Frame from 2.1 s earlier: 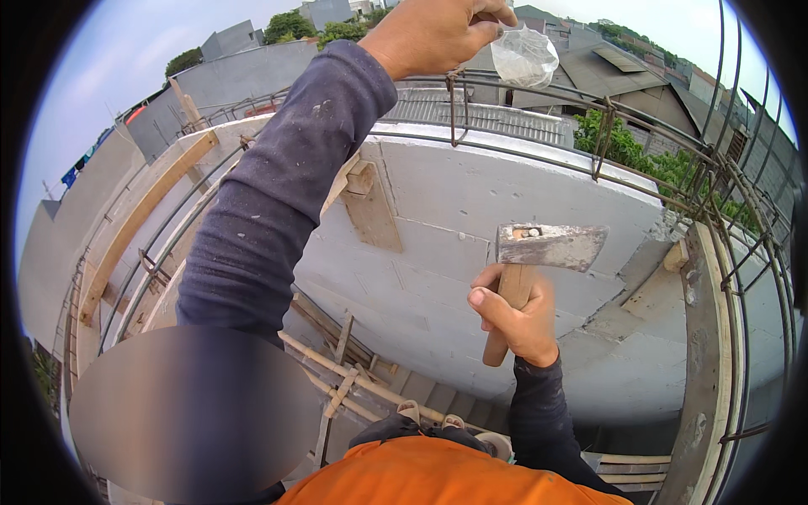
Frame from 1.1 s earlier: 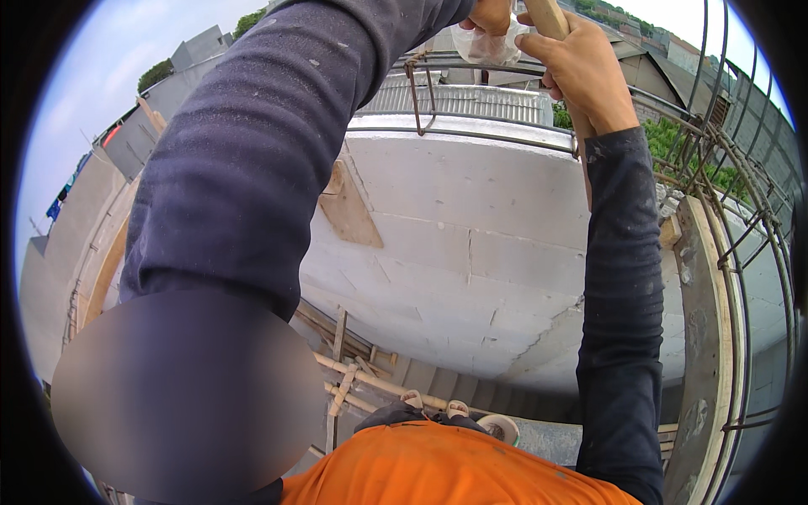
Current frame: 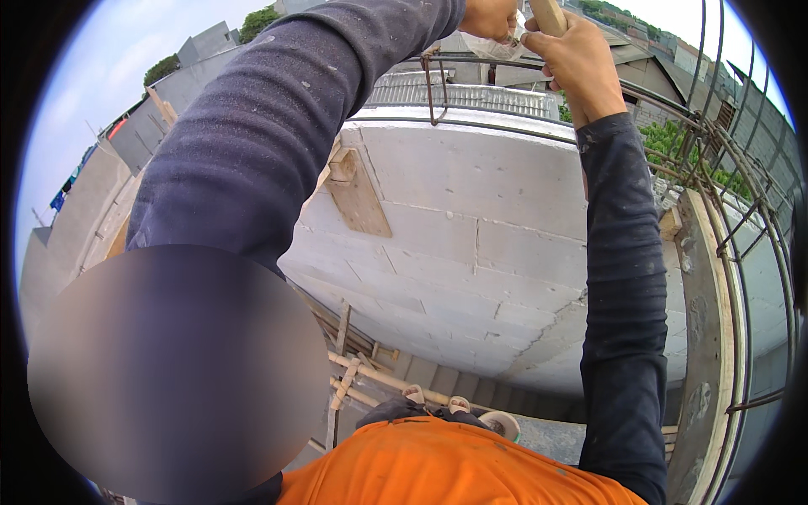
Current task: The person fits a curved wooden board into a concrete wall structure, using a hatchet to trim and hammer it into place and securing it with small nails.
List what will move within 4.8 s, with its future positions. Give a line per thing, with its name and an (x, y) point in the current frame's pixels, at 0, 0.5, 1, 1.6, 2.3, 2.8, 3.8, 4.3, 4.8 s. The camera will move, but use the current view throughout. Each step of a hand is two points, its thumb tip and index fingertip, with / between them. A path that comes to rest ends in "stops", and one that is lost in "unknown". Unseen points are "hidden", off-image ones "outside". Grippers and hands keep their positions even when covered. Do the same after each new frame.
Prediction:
hatchet with wooden handle: (549, 19) (543, 19) (553, 24) (557, 24) (569, 102) (433, 253) (389, 289) (392, 296) (395, 297)
small steel nail: hidden hidden hidden (492, 15) (451, 117) (389, 272) (326, 333) (322, 341) (347, 319)
left hand: (502, 33)/(490, 29) (497, 29)/(495, 28) (496, 27)/(501, 25) outside (440, 105)/(449, 111) (386, 265)/(394, 268) (336, 331)/(341, 322) (321, 329)/(338, 335) (352, 322)/(343, 313)
right hand: (535, 31)/(540, 36) (534, 29)/(542, 29) (541, 34)/(546, 30) (545, 36)/(549, 30) (501, 108)/(514, 102) (406, 267)/(414, 264) (356, 301)/(364, 300) (360, 308)/(369, 311) (362, 307)/(367, 311)

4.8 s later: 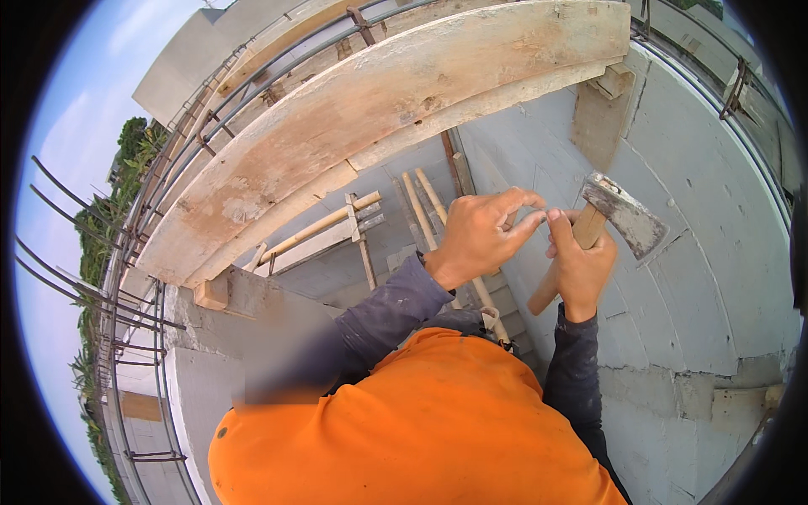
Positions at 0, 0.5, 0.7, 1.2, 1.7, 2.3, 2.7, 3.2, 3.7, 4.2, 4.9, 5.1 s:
hatchet with wooden handle: (588, 227) (590, 214) (602, 201) (535, 266) (558, 148) (567, 127) (596, 128) (581, 128) (584, 125) (560, 131) (633, 94) (606, 64)
small steel nail: (543, 212) (563, 196) (581, 162) (550, 76) (551, 72) (547, 69) (548, 69) (545, 58) (545, 58) hidden hidden hidden
small steel nail: hidden hidden hidden hidden hidden hidden hidden hidden hidden hidden (554, 133) (540, 88)
left hand: (535, 219)/(532, 204) (542, 199)/(545, 190) (556, 164)/(562, 155) (517, 75)/(515, 60) (523, 73)/(520, 61) (524, 74)/(515, 63) (526, 74)/(515, 65) (516, 124)/(493, 129) (539, 102)/(521, 72) (510, 127)/(513, 117) (543, 134)/(550, 123) (516, 93)/(520, 80)
right hand: (553, 212)/(552, 220) (560, 198)/(555, 203) (570, 185)/(565, 188) (504, 308)/(500, 286) (548, 219)/(569, 178) (555, 199)/(582, 160) (575, 200)/(598, 162) (571, 199)/(591, 166) (574, 191)/(590, 167) (558, 191)/(576, 166) (559, 137)/(578, 125) (551, 100)/(573, 88)

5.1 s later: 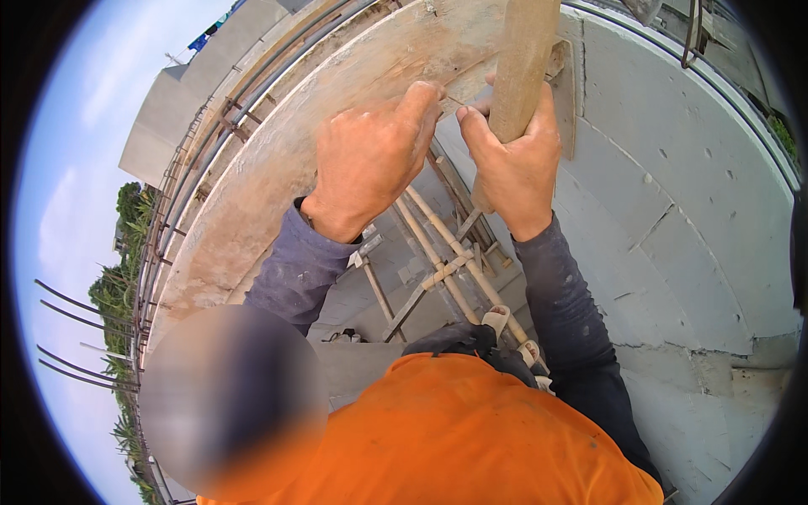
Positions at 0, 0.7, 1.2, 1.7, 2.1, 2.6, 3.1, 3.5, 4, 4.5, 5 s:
hatchet with wooden handle: (528, 44) (493, 43) (497, 139) (557, 146) (533, 153) (521, 146) (488, 134) (563, 159) (478, 140) (499, 134) (585, 151)
small steel nail: (454, 100) (440, 91) (444, 79) (442, 84) (444, 89) hidden hidden hidden hidden hidden hidden
left hand: (430, 115)/(429, 99) (426, 92)/(417, 89) (426, 91)/(419, 84) (428, 90)/(411, 95) (444, 108)/(417, 102) (340, 195)/(371, 219) (319, 191)/(332, 237) (320, 190)/(336, 235) (322, 190)/(337, 233) (322, 194)/(340, 238) (333, 207)/(346, 208)
right hand: (470, 111)/(497, 86) (452, 85)/(479, 59) (491, 203)/(512, 181) (506, 208)/(533, 181) (499, 208)/(525, 185) (497, 203)/(515, 191) (486, 191)/(508, 182) (503, 196)/(515, 181) (476, 191)/(498, 183) (478, 191)/(502, 184) (500, 167)/(513, 159)

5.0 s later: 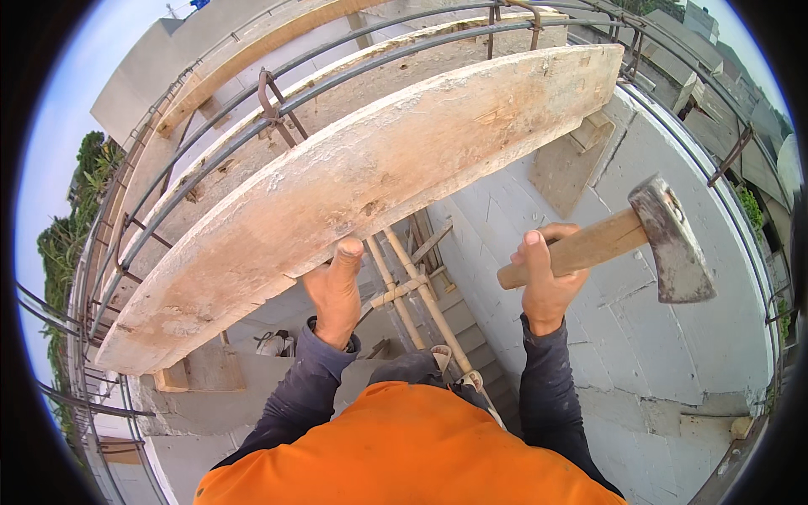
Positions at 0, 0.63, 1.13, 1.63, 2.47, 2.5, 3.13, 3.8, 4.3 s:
hatchet with wooden handle: (611, 237) (636, 48) (629, 17) (593, 71) (135, 270) (135, 274) (256, 341) (281, 319) (239, 344)
small steel nail: hidden hidden hidden hidden hidden hidden hidden (294, 364) (248, 370)
left hand: (345, 240)/(349, 237) (363, 263)/(360, 257) (380, 276)/(380, 263) (221, 342)/(235, 334) (161, 345)/(197, 353) (161, 345)/(197, 353) (212, 411)/(243, 326) (303, 370)/(290, 362) (254, 376)/(248, 373)
right hand: (531, 234)/(540, 226) (524, 104)/(562, 53) (541, 108)/(562, 76) (519, 68)/(553, 75) (154, 345)/(135, 204) (156, 349)/(134, 208) (272, 380)/(266, 360) (288, 358)/(294, 355) (257, 377)/(261, 348)

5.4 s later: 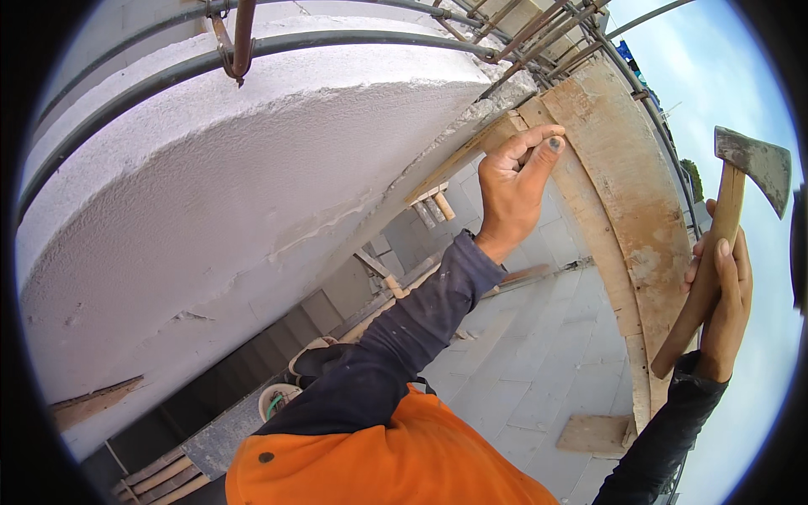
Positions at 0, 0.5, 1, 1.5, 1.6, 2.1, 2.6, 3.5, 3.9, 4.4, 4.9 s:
hatchet with wooden handle: (727, 221) (721, 217) (731, 199) (733, 205) (735, 205) (660, 182) (624, 171) (696, 165) (728, 202) (683, 210) (697, 183)
small steel nail: (562, 136) (536, 114) (585, 159) (566, 129) (571, 131) (576, 135) (572, 138) (559, 122) hidden hidden hidden
left hand: (561, 144)/(557, 133) (529, 120)/(541, 117) (579, 167)/(585, 161) (565, 132)/(567, 125) (570, 132)/(572, 125) (577, 137)/(572, 127) (578, 140)/(570, 129) (566, 137)/(554, 119) (621, 64)/(613, 56) (597, 59)/(586, 57) (589, 62)/(581, 63)
right hand: (722, 235)/(718, 206) (711, 244)/(713, 206) (730, 229)/(733, 209) (738, 229)/(726, 203) (741, 234)/(726, 204) (672, 240)/(679, 173) (647, 226)/(642, 163) (686, 207)/(713, 142) (727, 246)/(739, 198) (682, 266)/(695, 206) (704, 222)/(700, 172)

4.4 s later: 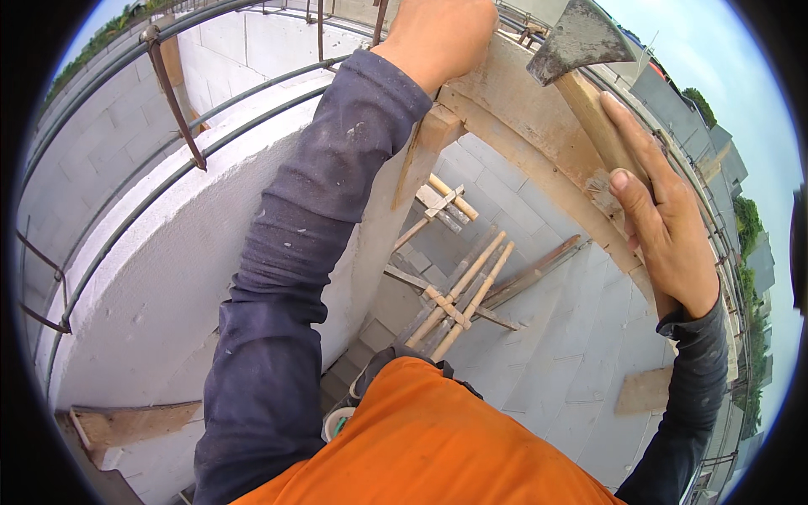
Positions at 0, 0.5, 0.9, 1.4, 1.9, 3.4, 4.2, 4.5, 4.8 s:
hatchet with wooden handle: (596, 116) (612, 84) (610, 80) (552, 124) (635, 129) (587, 101) (566, 117) (542, 125) (549, 120)
left hand: (476, 26)/(470, 29) (472, 33)/(470, 37) (469, 28)/(467, 31) (495, 11)/(499, 5) (497, 18)/(499, 18) (605, 155)/(603, 163) (617, 158)/(617, 115) (613, 159)/(621, 113) (615, 151)/(617, 113)
right hand: (618, 171)/(612, 106) (632, 117)/(616, 73) (626, 116)/(617, 75) (583, 166)/(558, 106) (613, 197)/(621, 151) (587, 193)/(632, 127) (573, 229)/(596, 201) (569, 207)/(601, 178) (585, 196)/(615, 158)

